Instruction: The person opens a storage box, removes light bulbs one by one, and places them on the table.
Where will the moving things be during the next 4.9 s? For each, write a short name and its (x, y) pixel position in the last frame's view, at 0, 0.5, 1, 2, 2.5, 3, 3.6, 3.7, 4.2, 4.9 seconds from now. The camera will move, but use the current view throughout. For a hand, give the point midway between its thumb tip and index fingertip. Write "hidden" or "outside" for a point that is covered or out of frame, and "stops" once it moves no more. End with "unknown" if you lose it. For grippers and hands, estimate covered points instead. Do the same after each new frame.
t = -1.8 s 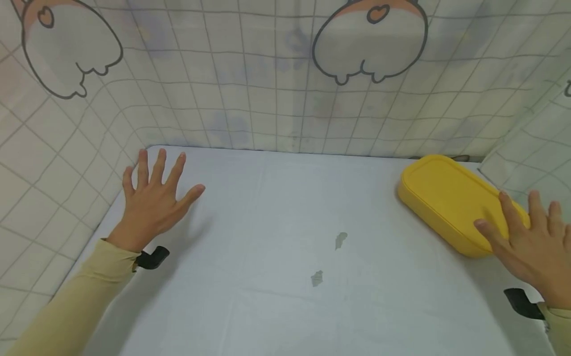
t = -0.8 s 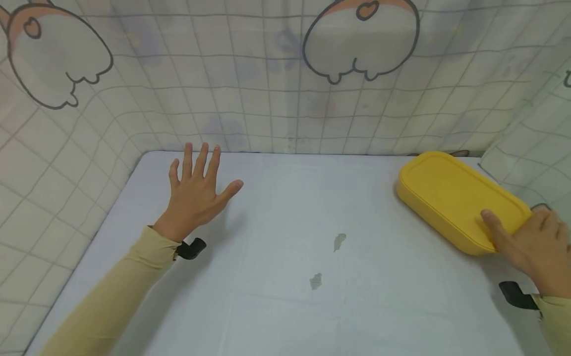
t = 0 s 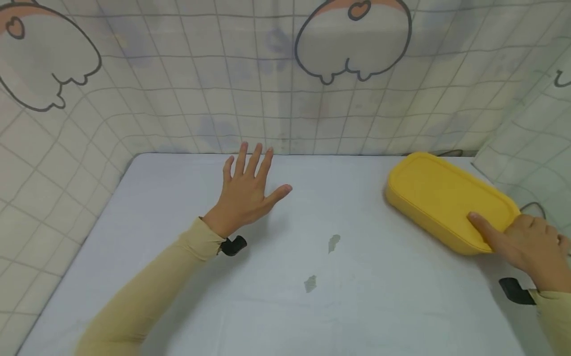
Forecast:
yellow plastic storage box: (445, 213) (436, 214) (426, 220) (406, 229) (392, 230) (375, 229) (345, 228) (340, 228) (317, 227) (296, 229)
yellow plastic lid: (451, 199) (443, 201) (431, 209) (409, 219) (396, 221) (377, 220) (345, 219) (341, 219) (318, 218) (295, 220)
left hand: (279, 169) (321, 170) (358, 177) (358, 195) (344, 199) (326, 202) (296, 205) (292, 205) (271, 208) (251, 211)
right hand: (494, 221) (480, 227) (467, 226) (447, 228) (433, 223) (413, 220) (382, 218) (377, 218) (356, 218) (335, 218)

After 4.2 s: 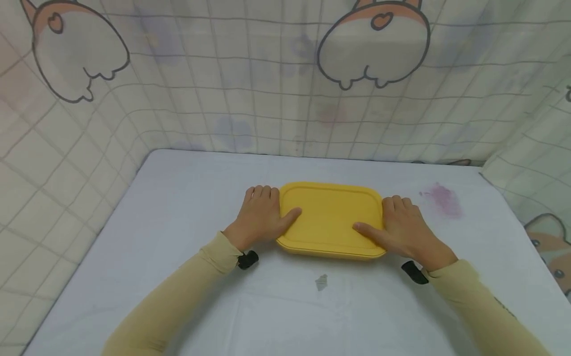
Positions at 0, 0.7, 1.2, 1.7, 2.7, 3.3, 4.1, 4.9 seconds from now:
yellow plastic storage box: (330, 227) (309, 228) (297, 228) (298, 229) (299, 232) stops
yellow plastic lid: (331, 219) (309, 219) (298, 219) (298, 221) (300, 225) (301, 226) stops
left hand: (285, 207) (265, 209) (254, 210) (255, 212) (256, 215) (247, 197) (249, 209) (248, 213)
right hand: (368, 220) (348, 219) (337, 219) (337, 224) (341, 219) (351, 205) (352, 213) (354, 217)

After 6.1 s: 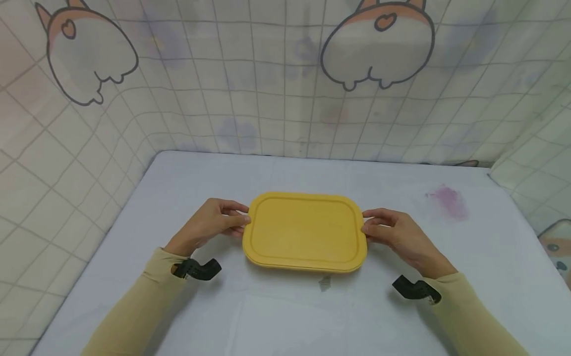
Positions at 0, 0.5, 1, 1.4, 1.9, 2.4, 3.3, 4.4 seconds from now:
yellow plastic lid: (305, 230) (305, 230) (304, 229) (302, 228) (302, 225) (304, 216) (308, 187) (309, 160)
left hand: (250, 215) (249, 215) (248, 213) (246, 212) (245, 209) (246, 203) (250, 177) (257, 153)
right hand: (358, 220) (358, 220) (358, 219) (358, 218) (357, 215) (360, 206) (365, 179) (359, 154)

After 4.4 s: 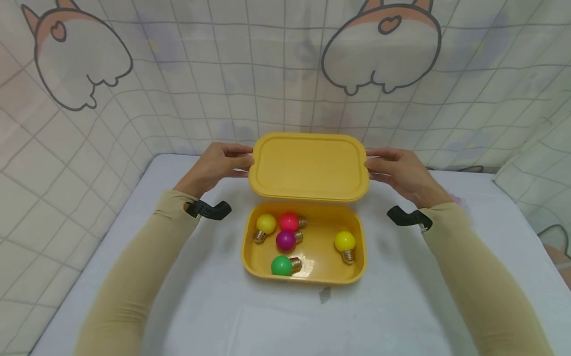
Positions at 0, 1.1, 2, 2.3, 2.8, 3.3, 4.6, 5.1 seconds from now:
yellow plastic lid: (309, 166) (307, 176) (306, 184) stops
left hand: (255, 158) (261, 169) (263, 178) (263, 179) (261, 179) (254, 176) (258, 206) (258, 217)
right hand: (361, 159) (351, 171) (347, 178) (346, 179) (349, 182) (349, 179) (322, 213) (302, 228)

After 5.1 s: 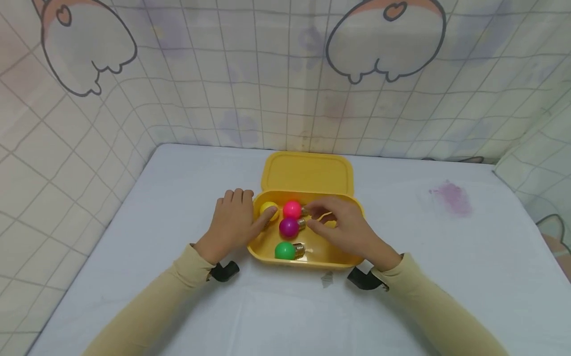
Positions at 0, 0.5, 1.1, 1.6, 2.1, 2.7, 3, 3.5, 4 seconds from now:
left hand: (262, 206) (256, 211) stops
right hand: (306, 216) (292, 231) (283, 243) (285, 247) (286, 249) stops

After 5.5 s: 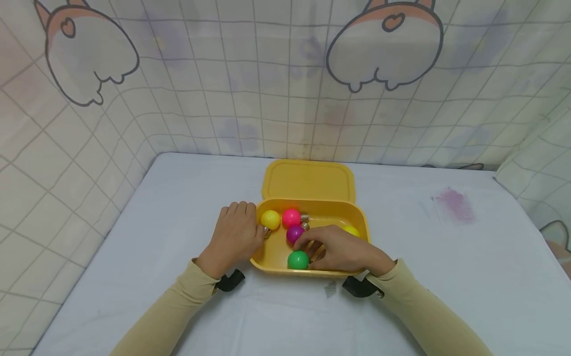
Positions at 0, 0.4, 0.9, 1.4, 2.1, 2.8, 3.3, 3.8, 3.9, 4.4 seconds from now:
green light bulb: (299, 261) (300, 258) (303, 254) (304, 251) (321, 232) (350, 213) (371, 207) (384, 205) (384, 205) (390, 203)
right hand: (299, 258) (300, 255) (304, 252) (305, 249) (324, 230) (352, 213) (372, 206) (383, 204) (383, 204) (387, 202)

